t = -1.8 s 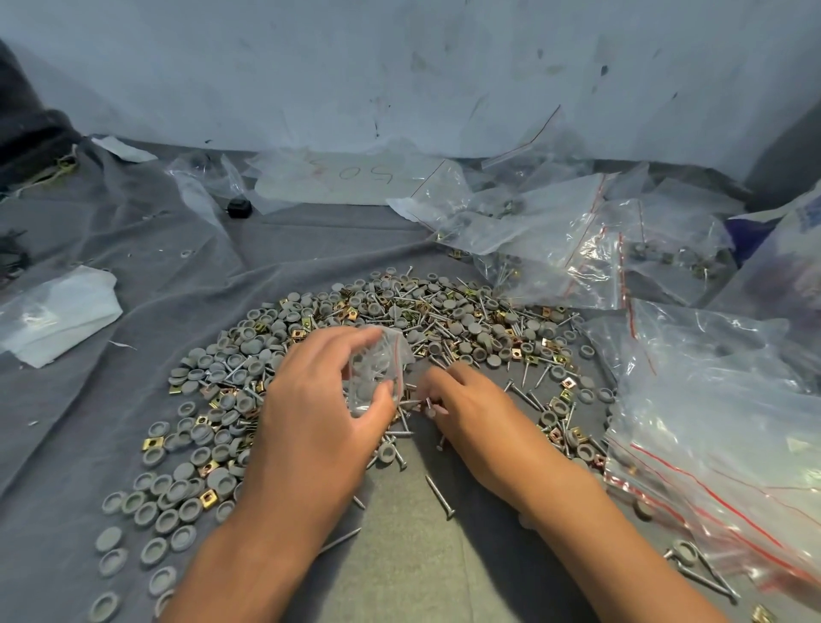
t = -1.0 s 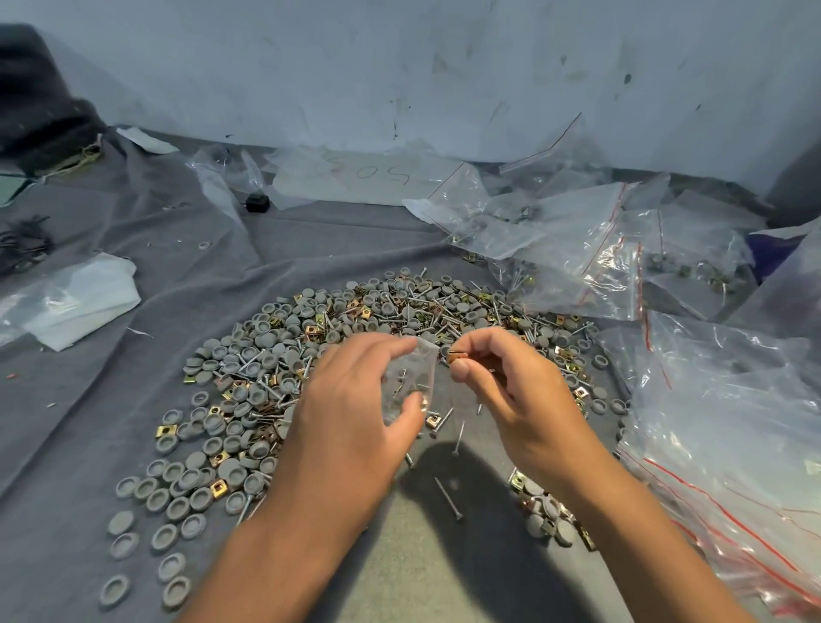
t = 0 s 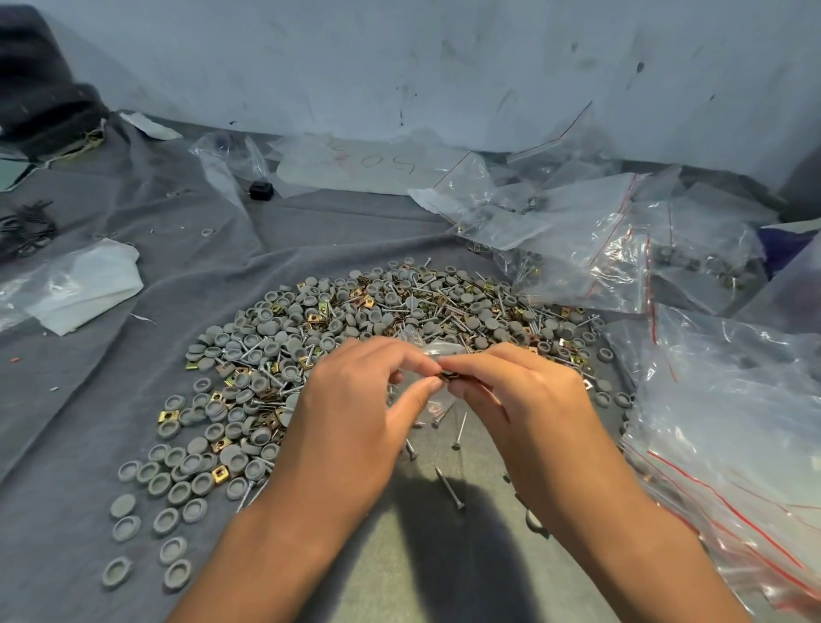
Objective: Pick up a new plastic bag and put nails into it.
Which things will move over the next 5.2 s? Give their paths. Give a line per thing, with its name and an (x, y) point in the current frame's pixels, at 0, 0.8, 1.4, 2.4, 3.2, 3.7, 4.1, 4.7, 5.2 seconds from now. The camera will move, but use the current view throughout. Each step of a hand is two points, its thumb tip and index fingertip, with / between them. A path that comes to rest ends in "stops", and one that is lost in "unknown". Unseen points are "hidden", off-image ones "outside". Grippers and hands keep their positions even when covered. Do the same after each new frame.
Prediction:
small clear zip bag with red seal: (431, 379) (426, 376) (390, 349) (423, 371) (423, 365) (414, 353) (422, 363) (430, 376) (438, 362)
small brass clip nuts: (450, 375) (460, 338) hidden hidden hidden hidden hidden hidden hidden
small brass clip nuts: hidden hidden hidden (457, 369) (438, 359) (478, 341) (436, 385) hidden hidden
left hand: (441, 386)/(441, 371) (414, 387)/(431, 365) (398, 362)/(396, 306) (449, 380)/(446, 343) (444, 371)/(433, 351) (426, 347)/(423, 348) (414, 360)/(425, 346) (454, 405)/(447, 340) (414, 353)/(416, 317)
right hand: (451, 378)/(442, 360) (461, 346)/(463, 331) (426, 405)/(431, 374) (464, 347)/(440, 375) (446, 374)/(443, 366) (478, 359)/(485, 354) (445, 389)/(447, 379) (464, 372)/(453, 354) (497, 333)/(490, 332)

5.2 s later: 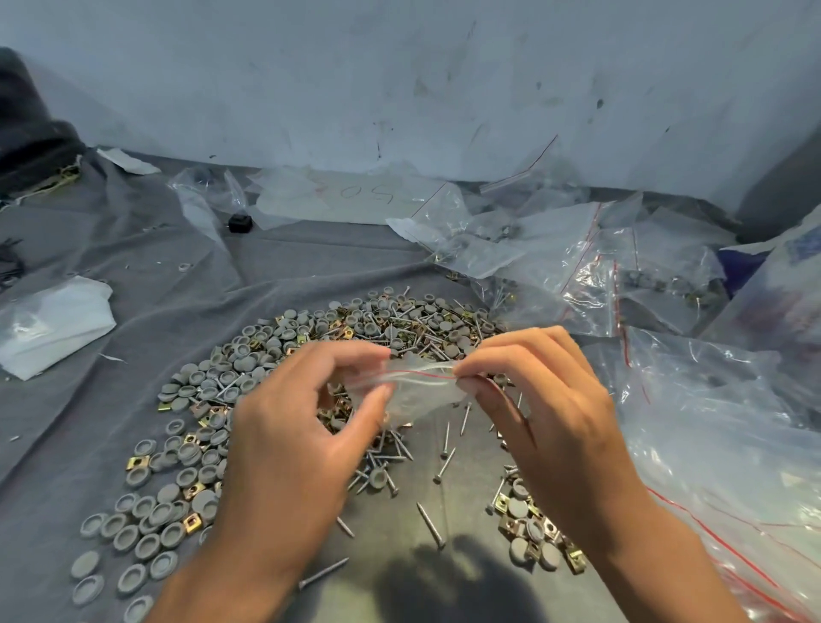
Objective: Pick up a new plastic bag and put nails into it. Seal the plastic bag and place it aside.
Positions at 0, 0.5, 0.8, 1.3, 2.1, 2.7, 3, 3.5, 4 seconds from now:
small clear zip bag with red seal: (413, 398) (412, 421) (409, 418) (402, 425) (401, 427) (407, 426) (409, 426) (412, 433) (414, 418)
left hand: (389, 390)/(389, 355) (383, 384)/(368, 347) (378, 382)/(359, 353) (412, 397)/(389, 356) (406, 398)/(382, 361) (401, 400)/(345, 384) (418, 393)/(361, 365) (423, 407)/(366, 373) (374, 381)/(378, 342)
right hand: (469, 367)/(463, 366) (471, 373)/(488, 346) (460, 376)/(484, 326) (437, 387)/(456, 361) (424, 394)/(451, 343) (440, 403)/(477, 351) (435, 401)/(463, 359) (421, 402)/(449, 359) (413, 383)/(442, 344)

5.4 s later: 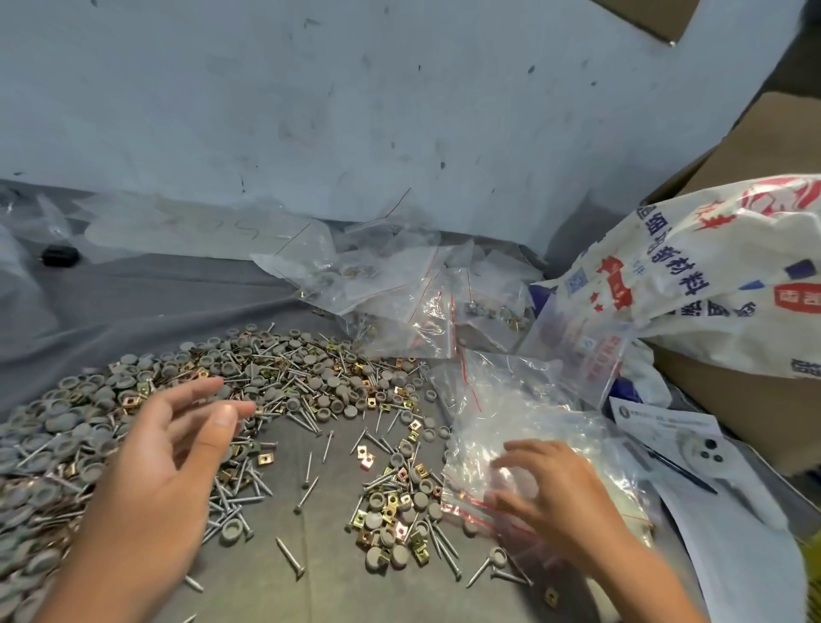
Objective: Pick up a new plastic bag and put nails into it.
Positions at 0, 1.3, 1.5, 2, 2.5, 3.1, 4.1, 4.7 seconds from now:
small clear zip bag with red seal: (494, 478) (369, 468) stops
small clear zip bag with red seal: hidden (271, 439) (280, 438) (200, 384) (86, 392) (154, 419) (200, 431) (207, 432)
handful of grey plastic caps: hidden hidden hidden hidden hidden (238, 396) (273, 428) (260, 439)
left hand: (218, 403)/(221, 373) (309, 465)/(277, 436) (297, 463)/(279, 436) (147, 413)/(149, 418) (102, 436)/(108, 387) (198, 446)/(184, 400) (265, 472)/(257, 419) (272, 478)/(263, 421)
right hand: (483, 487)/(486, 458) (269, 416)/(305, 400) (273, 436)/(306, 422) (272, 466)/(297, 447) (190, 399)/(173, 383) (228, 395)/(232, 397) (274, 424)/(273, 435) (262, 445)/(270, 454)

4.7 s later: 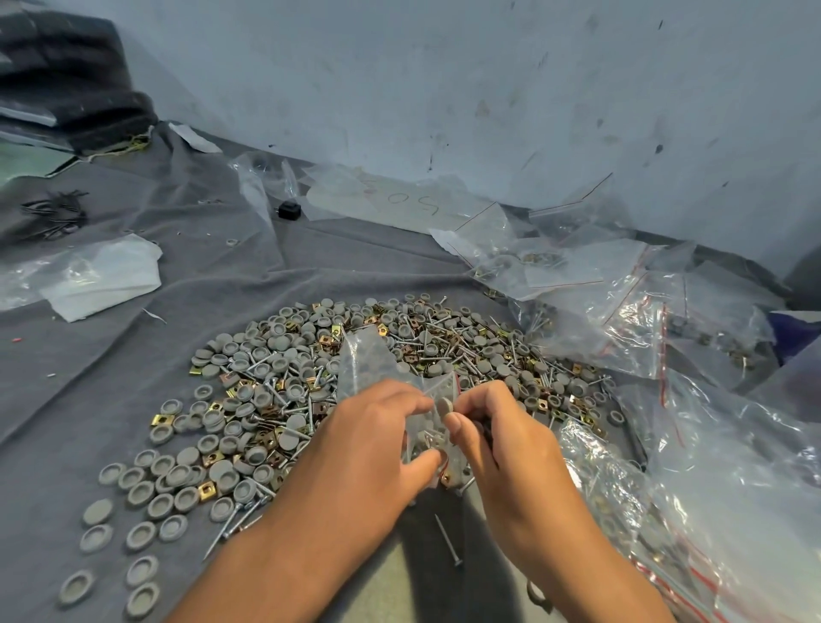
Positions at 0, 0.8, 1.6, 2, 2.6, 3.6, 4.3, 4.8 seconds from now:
handful of grey plastic caps: (445, 409) (460, 420) hidden hidden hidden hidden hidden hidden
left hand: (449, 452)/(446, 390) (449, 473)/(455, 402) (451, 468)/(446, 392) (446, 470)/(445, 395) (432, 429)/(423, 356) (413, 467)/(424, 390) (413, 449)/(414, 375) (412, 447)/(414, 373)
right hand: (445, 415)/(454, 427) (460, 411)/(439, 411) (491, 404)/(469, 392) (487, 411)/(478, 372) (474, 403)/(476, 391) (433, 429)/(448, 396) (443, 466)/(441, 460) (451, 428)/(450, 423)

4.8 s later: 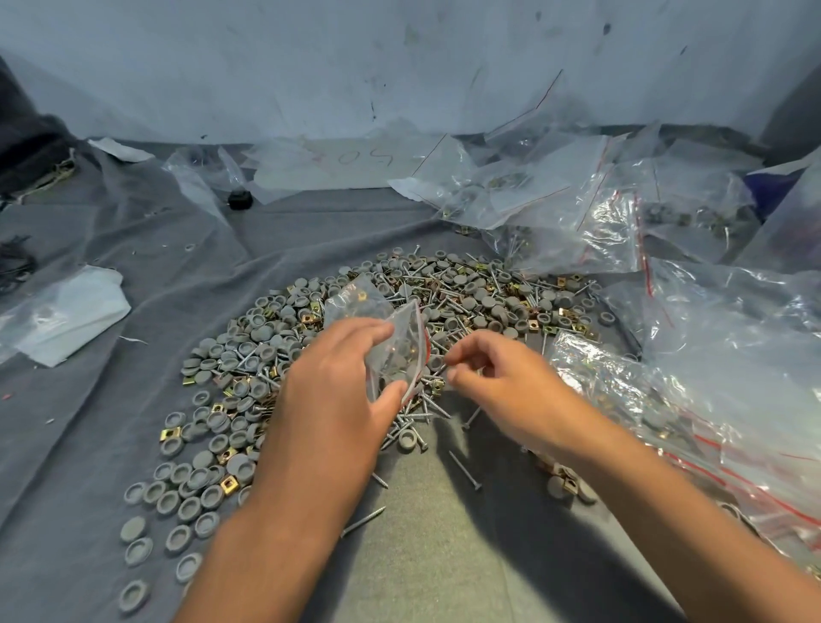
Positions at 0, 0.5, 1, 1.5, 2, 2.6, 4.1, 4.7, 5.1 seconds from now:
small clear zip bag with red seal: (382, 331) (382, 332) (385, 334) (378, 326) (340, 287) (380, 323) (382, 318) (379, 318) (375, 317)
small brass clip nuts: hidden hidden hidden hidden hidden hidden (463, 346) (426, 329) (430, 319)
left hand: (408, 396)/(393, 327) (405, 402)/(395, 333) (410, 403)/(402, 329) (413, 437)/(414, 348) (346, 328)/(319, 264) (373, 385)/(374, 318) (402, 362)/(376, 293) (400, 372)/(393, 306) (402, 369)/(395, 301)
right hand: (445, 370)/(444, 364) (435, 351)/(441, 347) (494, 353)/(483, 307) (416, 372)/(420, 348) (493, 333)/(483, 317) (486, 325)/(485, 315) (465, 352)/(460, 336) (432, 329)/(428, 315) (434, 330)/(421, 304)

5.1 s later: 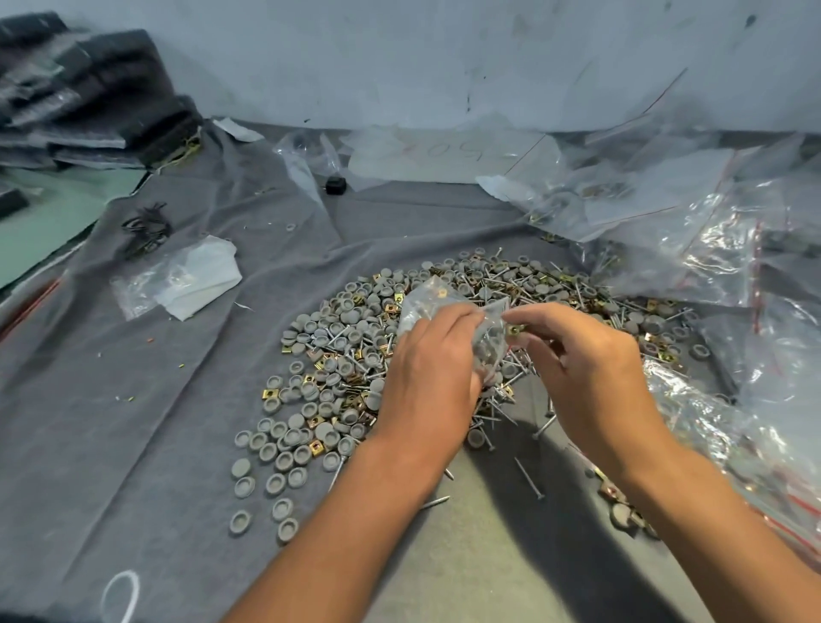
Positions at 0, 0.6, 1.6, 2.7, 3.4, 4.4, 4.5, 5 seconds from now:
small clear zip bag with red seal: (459, 319) (324, 211) (405, 295) (417, 314) (423, 317) (426, 305) (421, 296) (339, 255)
small brass clip nuts: hidden hidden (421, 451) (468, 343) hidden hidden hidden hidden
square brass clip nut: hidden hidden hidden (459, 473) (462, 454) hidden hidden hidden
left hand: (478, 372)/(481, 307) (313, 243)/(301, 194) (393, 317)/(403, 270) (463, 362)/(460, 298) (457, 365)/(452, 297) (445, 334)/(429, 271) (441, 327)/(425, 265) (306, 242)/(321, 230)
right hand: (518, 341)/(508, 314) (444, 422)/(433, 409) (424, 448)/(411, 434) (470, 354)/(464, 329) (459, 443)/(451, 443) (477, 424)/(487, 419) (483, 416)/(490, 418) (491, 412)/(481, 405)

